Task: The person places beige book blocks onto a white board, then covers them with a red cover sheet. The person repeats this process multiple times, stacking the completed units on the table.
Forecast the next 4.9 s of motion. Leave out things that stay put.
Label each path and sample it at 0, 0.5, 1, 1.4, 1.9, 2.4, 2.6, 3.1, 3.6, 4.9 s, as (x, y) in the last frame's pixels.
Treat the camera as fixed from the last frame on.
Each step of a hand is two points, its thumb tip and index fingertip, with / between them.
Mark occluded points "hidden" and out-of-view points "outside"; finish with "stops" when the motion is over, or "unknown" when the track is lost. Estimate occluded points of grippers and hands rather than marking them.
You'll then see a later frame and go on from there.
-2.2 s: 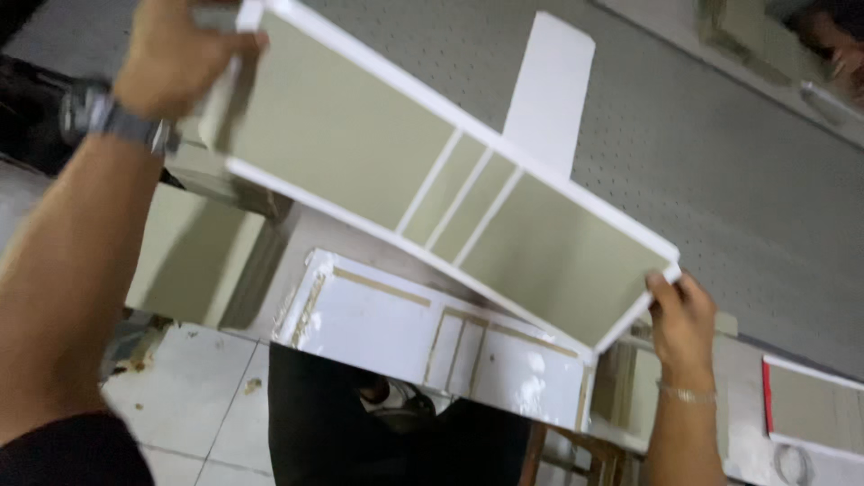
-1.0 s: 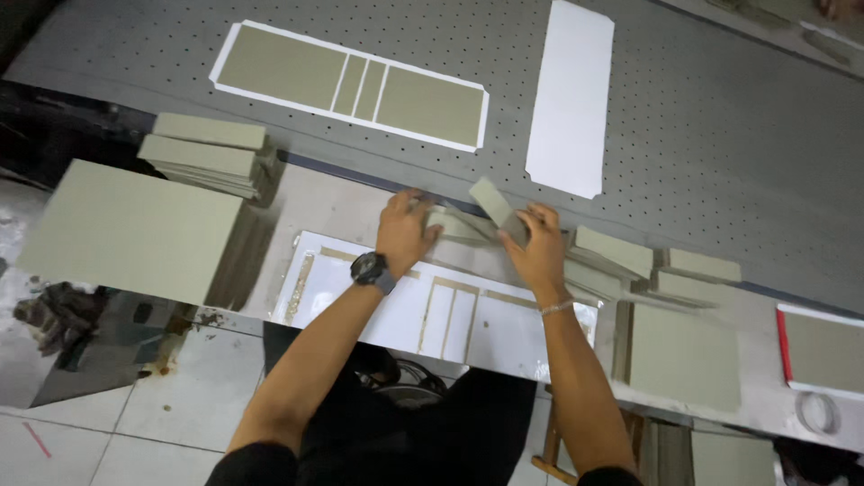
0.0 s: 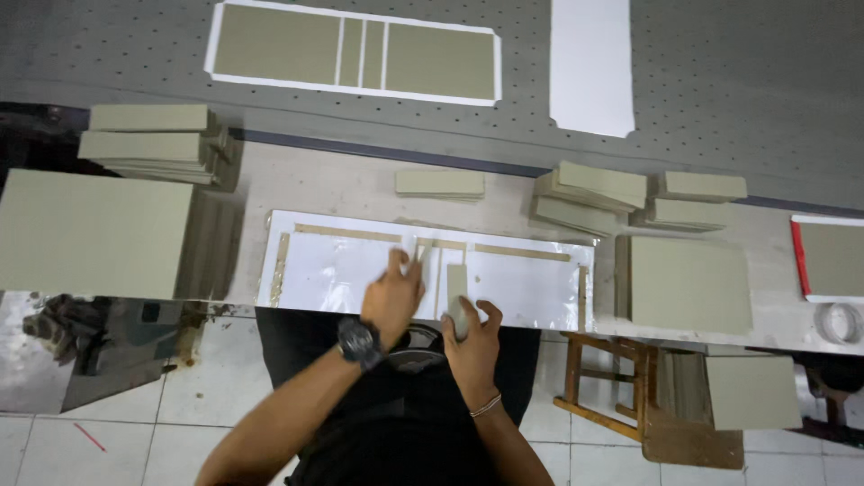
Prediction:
narrow beige cardboard strip: (424, 277) (426, 300) (427, 282) (430, 280) (425, 287) stops
beige cardboard panel: (690, 283) (690, 283) (690, 283) (690, 283) (695, 286) (761, 362) (826, 440) (699, 398) (524, 302) (519, 293)
beige cardboard panel: hidden hidden hidden hidden hidden (723, 289) (704, 285) (646, 279) (336, 285) (341, 279)
left hand: (418, 276)/(416, 269) (433, 327)/(432, 276) (434, 335)/(433, 265) (431, 318)/(434, 265) (570, 309)/(585, 267) (669, 308)/(680, 271) (668, 325)/(680, 287) (585, 285)/(624, 276) (289, 320)/(333, 297) (318, 317)/(348, 291)
right hand: (448, 317)/(463, 298) (444, 313)/(452, 285) (443, 293)/(452, 263) (441, 290)/(455, 259) (645, 318)/(676, 293) (764, 412)/(787, 389) (798, 454)/(788, 456) (674, 434)/(686, 430) (527, 336)/(534, 340) (392, 290)/(406, 252)

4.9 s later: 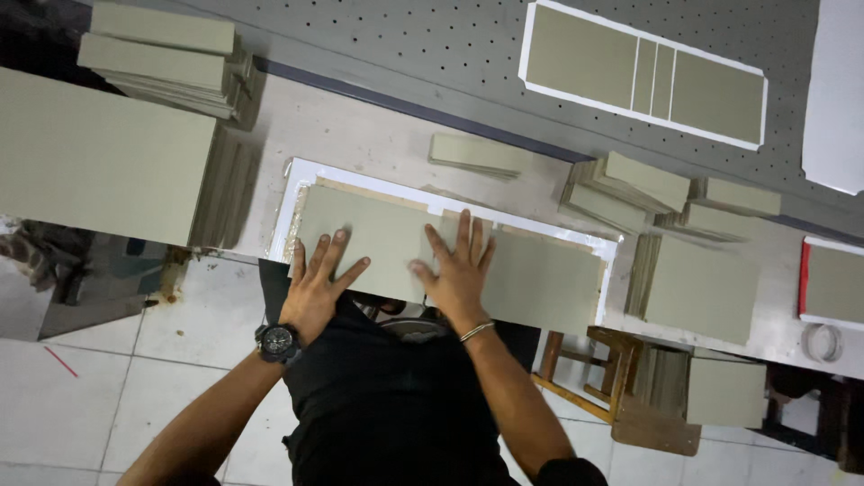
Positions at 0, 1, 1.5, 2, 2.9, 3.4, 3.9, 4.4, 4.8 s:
red cover sheet with white back: hidden outside outside outside outside (415, 73) (520, 263) (453, 281) (455, 277)
left hand: (332, 279)/(368, 257) (430, 258)/(436, 219) (420, 248)/(420, 208) (414, 241)/(413, 202) (398, 244)/(394, 195) (394, 115)/(345, 116) (330, 215)/(314, 190) (307, 225)/(318, 193) (308, 224)/(316, 191)
right hand: (413, 261)/(433, 223) (501, 269)/(525, 243) (467, 262)/(480, 230) (411, 186)/(433, 140) outside unknown

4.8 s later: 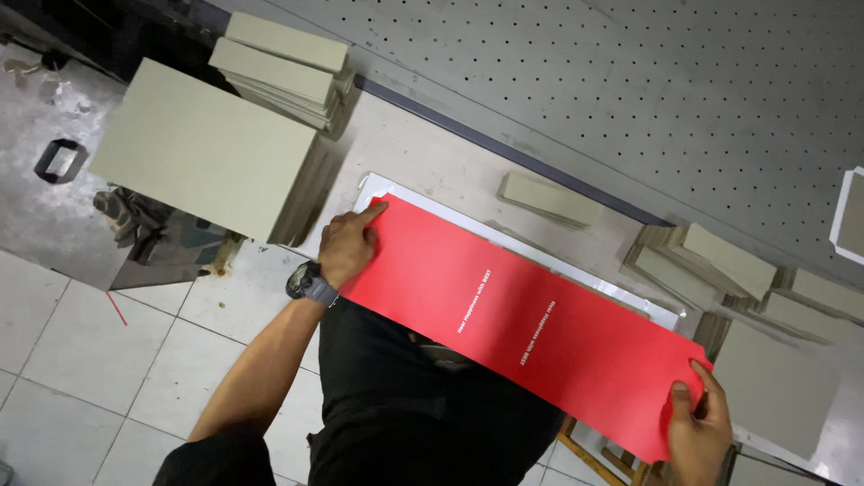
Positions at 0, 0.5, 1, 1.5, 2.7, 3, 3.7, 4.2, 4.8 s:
red cover sheet with white back: (510, 319) (513, 312) (531, 312) (524, 308) (517, 311) (517, 309) (515, 309) (524, 333) (560, 310)
left hand: (369, 233)/(383, 203) (363, 234)/(379, 203) (370, 232)/(379, 201) (365, 231)/(378, 201) (405, 238)/(386, 203) (405, 239)/(384, 203) (406, 241)/(385, 204) (397, 309)/(391, 247) (356, 247)/(366, 230)
right hand: (681, 388)/(695, 365) (654, 369)/(664, 349) (652, 355)/(665, 334) (650, 352)/(664, 329) (607, 330)/(648, 317) (489, 284)/(528, 263) (459, 280)/(501, 249) (527, 376)/(581, 338) (691, 398)/(698, 397)

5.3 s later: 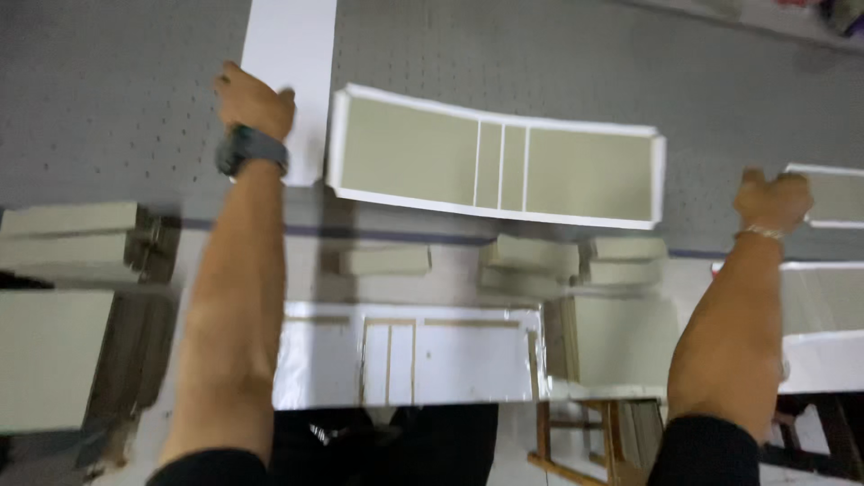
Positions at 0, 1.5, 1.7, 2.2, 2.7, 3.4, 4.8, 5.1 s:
narrow beige cardboard strip: hidden (385, 248) (398, 241) (457, 299) (420, 381) (401, 384) (400, 365) (400, 365)
narrow beige cardboard strip: hidden (363, 270) (367, 261) (379, 319) (392, 379) (370, 387) (377, 379) (377, 379)
beige cardboard panel: hidden (616, 351) (616, 351) (616, 351) (616, 351) (616, 351) (645, 364) (691, 403)
beige cardboard panel: hidden hidden hidden hidden hidden hidden (635, 319) (726, 397)
left hand: (296, 91)/(235, 70) (364, 273)/(346, 248) (365, 272)/(351, 255) (361, 259)/(355, 228) (395, 375)/(387, 378) (380, 386)/(378, 342) (543, 363)/(553, 339) (597, 379)/(590, 327)
right hand: (737, 166)/(770, 173) (399, 271)/(402, 249) (415, 265)/(418, 242) (459, 320)/(454, 310) (421, 393)/(420, 394) (387, 392)/(400, 358) (641, 407)/(636, 386) (697, 449)/(705, 465)

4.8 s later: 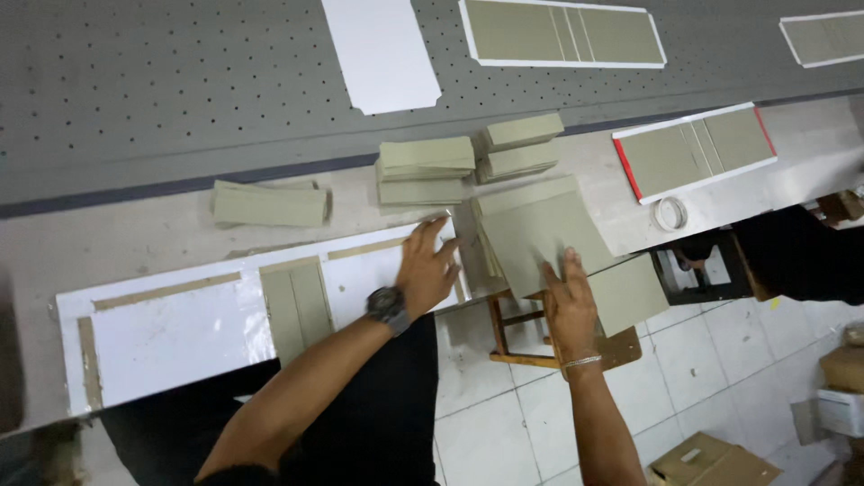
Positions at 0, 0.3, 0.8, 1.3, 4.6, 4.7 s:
red cover sheet with white back: (381, 51) (381, 51) (381, 51) (381, 51) (414, 302) (379, 314)
beige cardboard panel: (547, 243) (582, 264) (176, 321) (161, 356) hidden hidden
beige cardboard panel: (533, 203) (613, 251) (423, 300) (390, 290) hidden hidden
left hand: (455, 268)/(459, 242) (498, 267)/(485, 219) (140, 367)/(134, 350) (160, 396)/(164, 410) (124, 350)/(105, 345) (97, 357)/(89, 333)
right hand: (552, 284)/(543, 266) (594, 305)/(602, 316) (449, 330)/(455, 326) (408, 308)/(418, 306) (518, 252)/(522, 229) (490, 267)/(495, 245)

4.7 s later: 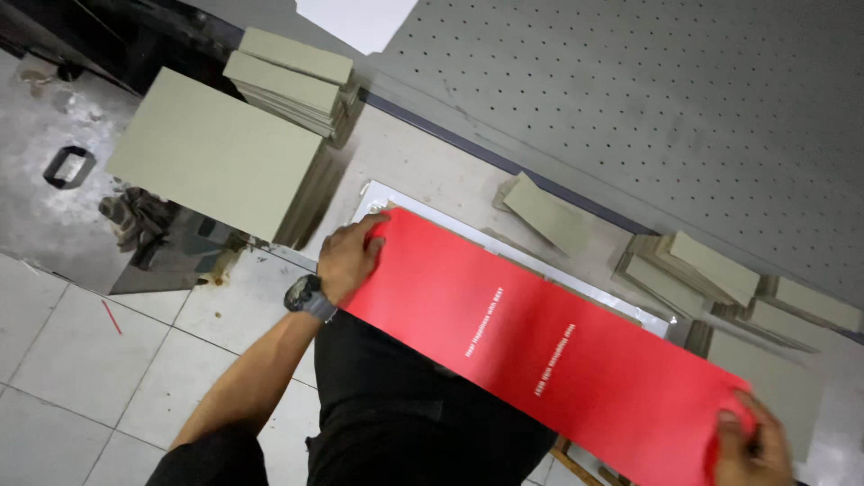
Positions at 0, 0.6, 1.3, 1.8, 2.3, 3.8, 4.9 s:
red cover sheet with white back: (529, 343) (503, 322) (506, 312) (516, 311) (502, 308) (503, 307) (509, 314)
left hand: (380, 240)/(386, 220) (371, 234)/(384, 211) (363, 234)/(379, 209) (367, 231)/(377, 207) (380, 231)/(379, 209) (407, 245)/(406, 214) (364, 282)/(390, 267)
right hand: (733, 410)/(747, 393) (673, 380)/(679, 364) (648, 362)/(655, 345) (646, 352)/(653, 335) (641, 347)/(650, 331) (466, 285)/(501, 258) (633, 407)/(629, 386)

